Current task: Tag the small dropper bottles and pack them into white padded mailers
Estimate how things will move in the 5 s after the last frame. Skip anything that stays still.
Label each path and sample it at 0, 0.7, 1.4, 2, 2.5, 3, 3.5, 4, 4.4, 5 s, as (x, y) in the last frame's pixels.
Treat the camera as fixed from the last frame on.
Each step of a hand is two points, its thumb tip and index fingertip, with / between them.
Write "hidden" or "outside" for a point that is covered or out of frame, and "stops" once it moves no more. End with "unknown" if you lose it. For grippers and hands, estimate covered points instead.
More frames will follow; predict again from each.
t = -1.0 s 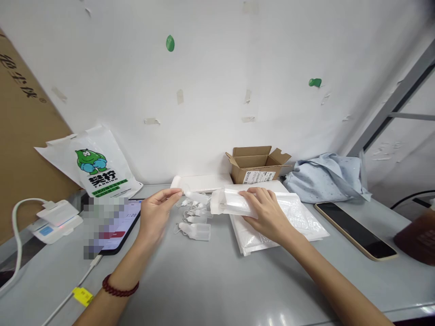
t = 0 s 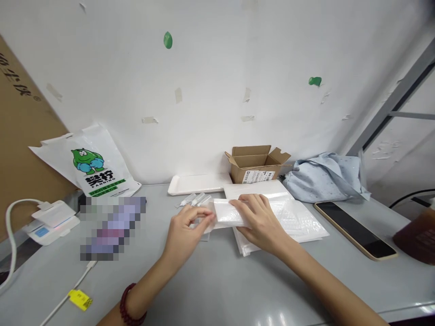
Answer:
white padded mailer: (247, 211) (258, 196) (247, 208) (243, 216) (241, 223) (235, 230) (236, 221) (241, 209) (241, 205) (266, 190)
small clear dropper bottle: (188, 199) (187, 199) (205, 211) hidden hidden hidden hidden hidden hidden hidden
left hand: (208, 215)/(211, 214) (177, 205)/(177, 211) (202, 210)/(204, 215) (215, 220)/(220, 222) (215, 225)/(207, 220) (212, 229)/(200, 235) (207, 209)/(208, 222) (214, 232)/(223, 221) (207, 221)/(216, 218) (236, 187)/(234, 192)
right hand: (241, 217)/(231, 203) (251, 204)/(244, 189) (243, 214)/(234, 201) (239, 225)/(226, 211) (236, 233)/(222, 216) (235, 235)/(216, 220) (245, 221)/(226, 211) (248, 215)/(230, 213) (246, 215)/(233, 208) (258, 191)/(256, 182)

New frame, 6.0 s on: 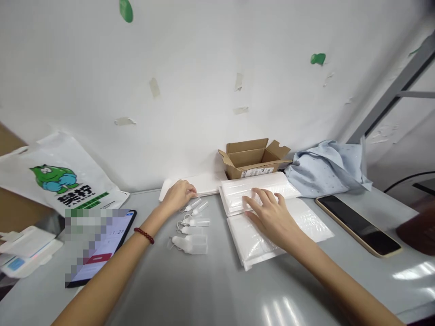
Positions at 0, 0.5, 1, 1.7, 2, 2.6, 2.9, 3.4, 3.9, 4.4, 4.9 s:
white padded mailer: (194, 186) (187, 177) (194, 197) (229, 193) (220, 203) (262, 246) (254, 235) (249, 217) (252, 213) (247, 222) (251, 213)
small clear dropper bottle: (192, 205) (192, 205) (192, 205) (192, 205) (192, 205) (192, 205) (192, 205) (187, 209) (177, 199) (198, 213) hidden
left hand: (196, 193)/(197, 196) (184, 182)/(188, 184) (197, 217)/(200, 207) (194, 219)/(200, 214) (176, 202)/(185, 202) (223, 244)/(219, 257) unknown
right hand: (249, 210)/(245, 200) (246, 210)/(243, 201) (241, 213)/(233, 196) (260, 210)/(233, 195) (261, 214)/(230, 203) (229, 273)/(216, 222) (235, 247)/(221, 217) (242, 226)/(230, 209) (241, 218)/(233, 199) (236, 226)/(229, 207) (240, 218)/(237, 199)

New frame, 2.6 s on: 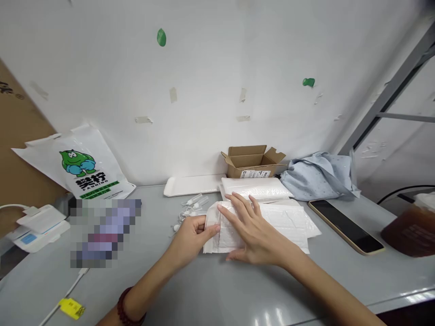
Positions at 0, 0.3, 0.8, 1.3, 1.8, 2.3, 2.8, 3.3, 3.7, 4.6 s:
white padded mailer: (257, 227) (250, 220) (247, 206) (250, 201) (244, 210) (248, 202) (248, 201) (244, 208) (241, 213) (234, 222)
small clear dropper bottle: (194, 200) (194, 200) (190, 202) (182, 191) (200, 203) hidden hidden hidden hidden hidden
small clear dropper bottle: hidden hidden hidden hidden hidden (187, 228) (187, 218) (198, 207) hidden hidden
right hand: (226, 256)/(218, 208) (233, 233)/(222, 204) (240, 216)/(230, 199) (239, 208)/(233, 189) (234, 215)/(229, 197) (239, 208)/(237, 190) (238, 209)/(236, 191) (234, 215)/(230, 198) (233, 219)/(226, 202) (232, 226)/(224, 210)

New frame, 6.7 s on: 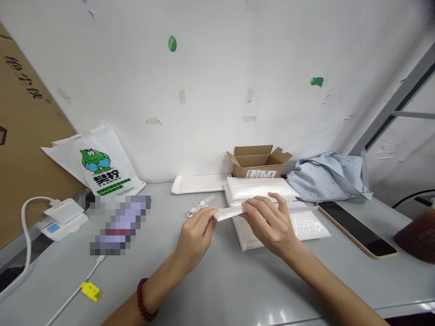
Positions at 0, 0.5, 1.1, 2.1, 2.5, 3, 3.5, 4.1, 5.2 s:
white padded mailer: (258, 210) (281, 212) (283, 216) stops
white padded mailer: (202, 183) (202, 183) (202, 183) (202, 183) (202, 183) (200, 181) (174, 166) (256, 182) (257, 207)
left hand: (214, 218)/(222, 213) (235, 227)/(235, 236) (246, 240)/(246, 219) (175, 207)/(190, 194) (177, 205)/(191, 193) (177, 205)/(188, 190) (152, 190)/(159, 170) (202, 216)/(222, 198) (223, 219)/(226, 218)
right hand: (247, 210)/(243, 209) (265, 204)/(255, 206) (259, 195)/(257, 201) (254, 197)/(252, 198) (251, 200)/(250, 196) (250, 200)/(248, 195) (250, 201)/(247, 194) (257, 198)/(249, 196) (244, 227)/(227, 203)

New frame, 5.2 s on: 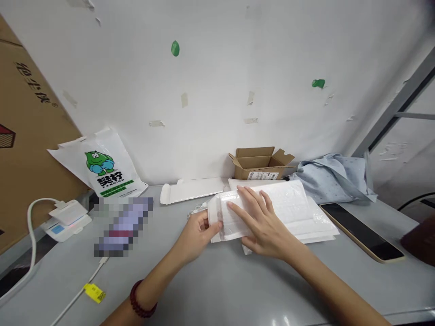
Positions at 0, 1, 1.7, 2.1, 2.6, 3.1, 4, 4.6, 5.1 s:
white padded mailer: (260, 209) (275, 216) stops
small clear dropper bottle: (206, 212) (206, 212) (205, 208) (208, 202) (217, 213) (216, 209) hidden hidden hidden
left hand: (226, 221)/(228, 220) (188, 207)/(190, 214) (195, 201)/(197, 206) (199, 200)/(200, 205) (205, 206)/(209, 212) (205, 206)/(209, 211) (196, 206)/(205, 202) (204, 205)/(207, 206) (197, 200)/(199, 201)
right hand: (246, 229)/(229, 205) (245, 217)/(241, 200) (245, 218)/(240, 201) stops

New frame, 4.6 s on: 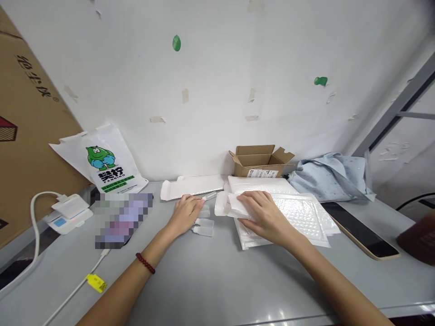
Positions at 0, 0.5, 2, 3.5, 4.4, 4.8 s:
white padded mailer: (273, 215) (273, 214) (259, 221) (251, 211) (257, 198) (266, 187)
left hand: (203, 201)/(207, 203) (197, 196)/(198, 197) (218, 213)/(217, 213) (221, 213)/(226, 214) (222, 214)/(222, 217) (236, 192)/(230, 199)
right hand: (242, 216)/(236, 201) (243, 215)/(237, 200) (241, 228)/(230, 212) (246, 217)/(228, 212) (254, 211)/(243, 205) (261, 193)/(256, 189)

